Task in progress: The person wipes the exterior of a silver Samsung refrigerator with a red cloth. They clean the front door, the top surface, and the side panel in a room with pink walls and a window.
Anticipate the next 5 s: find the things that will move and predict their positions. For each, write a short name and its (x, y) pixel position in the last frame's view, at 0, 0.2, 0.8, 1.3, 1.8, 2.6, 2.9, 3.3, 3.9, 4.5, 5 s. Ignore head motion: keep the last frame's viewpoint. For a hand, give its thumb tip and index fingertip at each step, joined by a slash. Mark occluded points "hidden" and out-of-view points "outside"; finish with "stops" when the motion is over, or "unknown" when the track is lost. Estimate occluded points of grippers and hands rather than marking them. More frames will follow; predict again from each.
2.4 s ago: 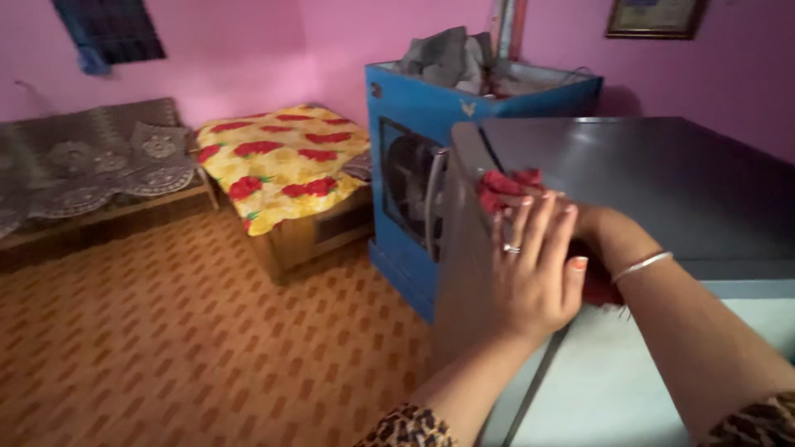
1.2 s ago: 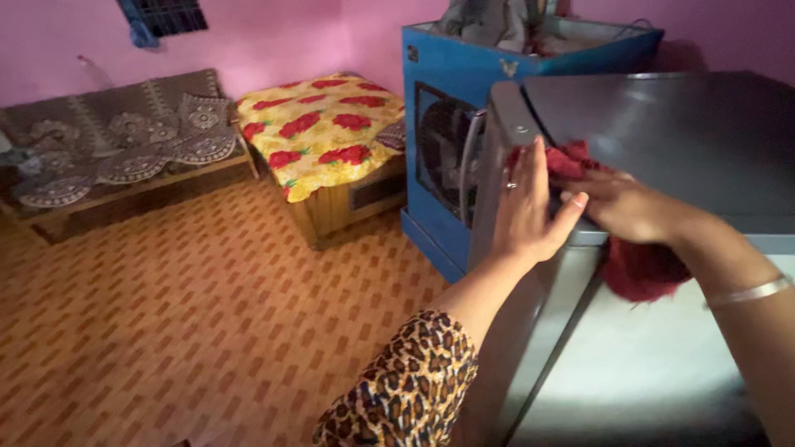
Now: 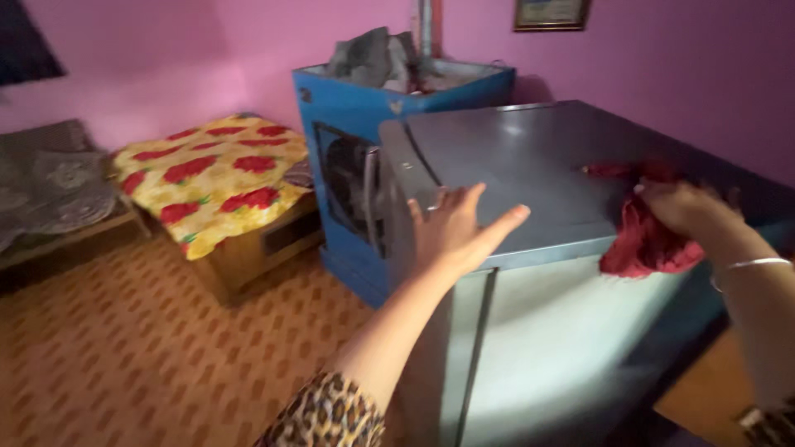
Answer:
red cloth: (646, 223) (670, 223) (533, 239) (700, 232) (564, 259) (564, 209) (557, 233) (759, 195) (631, 202) (622, 218) (550, 210)
left hand: (518, 206)/(476, 180) (513, 204)/(478, 177) (521, 214)/(478, 180) (527, 247)/(505, 214) (529, 235)/(504, 210) (500, 196)/(482, 169) (507, 205)/(478, 172) (510, 215)/(495, 177) (501, 214)/(496, 188) (501, 215)/(497, 192) (502, 218)/(497, 196)
right hand: (637, 187)/(642, 178) (662, 181)/(679, 179) (539, 235)/(541, 229) (706, 204)/(704, 199) (578, 245)/(559, 218) (488, 213)/(482, 194) (565, 235)/(560, 230) (741, 202)/(746, 185) (622, 232)/(638, 193) (635, 179)/(619, 154) (522, 250)/(521, 219)

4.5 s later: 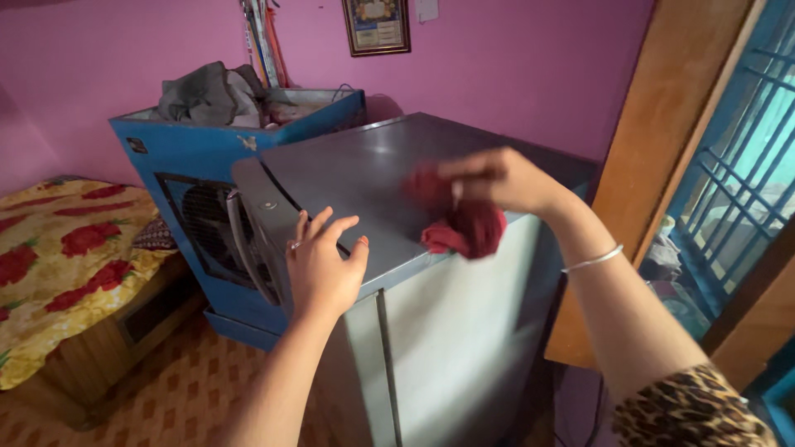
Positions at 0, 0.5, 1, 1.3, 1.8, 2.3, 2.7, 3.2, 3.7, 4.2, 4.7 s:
red cloth: (462, 217) (403, 227) (501, 218) (483, 235) (434, 238) (530, 201) (474, 245) (537, 249) (458, 290) (515, 298) (464, 373)
left hand: (364, 241)/(355, 220) (366, 243)/(357, 223) (368, 245)/(359, 227) (369, 243)/(361, 228) (362, 237)/(362, 226) (410, 258)/(396, 256) (398, 238)/(386, 252) (394, 253)/(389, 262) (430, 269)/(434, 250) (463, 292)/(452, 247) (445, 296)/(447, 254)
right hand: (461, 183)/(444, 165) (389, 269)/(381, 240) (513, 189)/(513, 192) (492, 186)/(503, 215) (402, 230)/(414, 213) (544, 198)/(548, 178) (454, 275)/(477, 243) (530, 254)/(545, 237) (442, 310)/(460, 284) (533, 292)/(526, 285) (485, 364)/(485, 360)

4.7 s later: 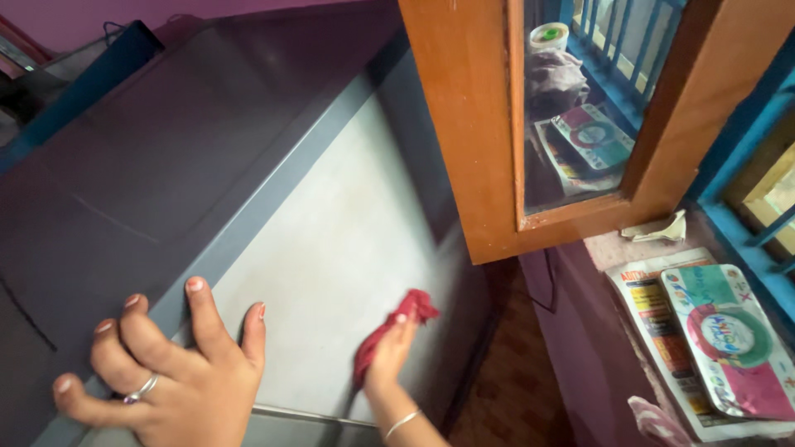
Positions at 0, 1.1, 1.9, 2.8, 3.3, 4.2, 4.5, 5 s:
red cloth: (388, 333) (431, 384) (403, 202) (383, 403) (314, 248) (337, 353) (176, 328) (388, 389)
left hand: (249, 320)/(186, 284) (277, 336)/(209, 311) (247, 342)/(181, 314) (263, 310)/(218, 266) (233, 309)/(169, 277) (162, 319)/(136, 268) (69, 364)/(52, 328) outside/(11, 367)
right hand: (403, 314)/(407, 305) (453, 349)/(439, 368) (404, 214)/(408, 182) (413, 368)/(398, 374) (303, 267)/(335, 225) (347, 332)/(364, 310) (141, 367)/(193, 297) (392, 371)/(404, 353)

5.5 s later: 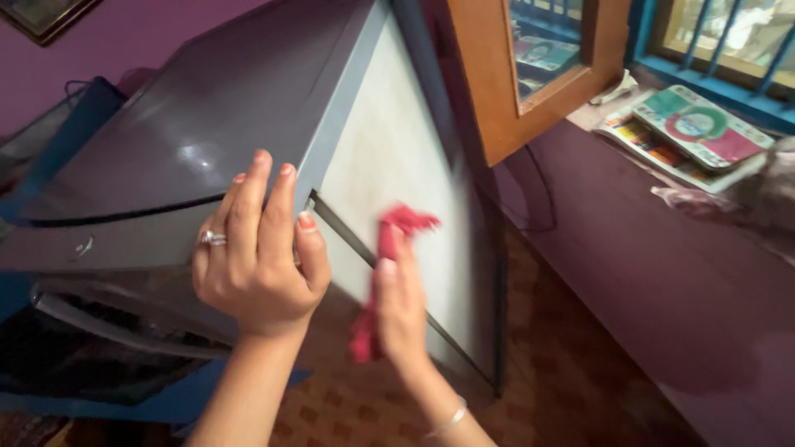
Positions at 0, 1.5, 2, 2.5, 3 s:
red cloth: (388, 271) (398, 202) (462, 317) (390, 193) (459, 325)
left hand: (298, 206)/(287, 165) (397, 285)/(406, 236) (396, 255)/(382, 230) (393, 241)/(377, 224) (386, 252)/(368, 240)
right hand: (390, 266)/(399, 232) (396, 203)/(397, 179) (465, 295)/(465, 291) (395, 208)/(405, 174) (461, 298)/(466, 290)

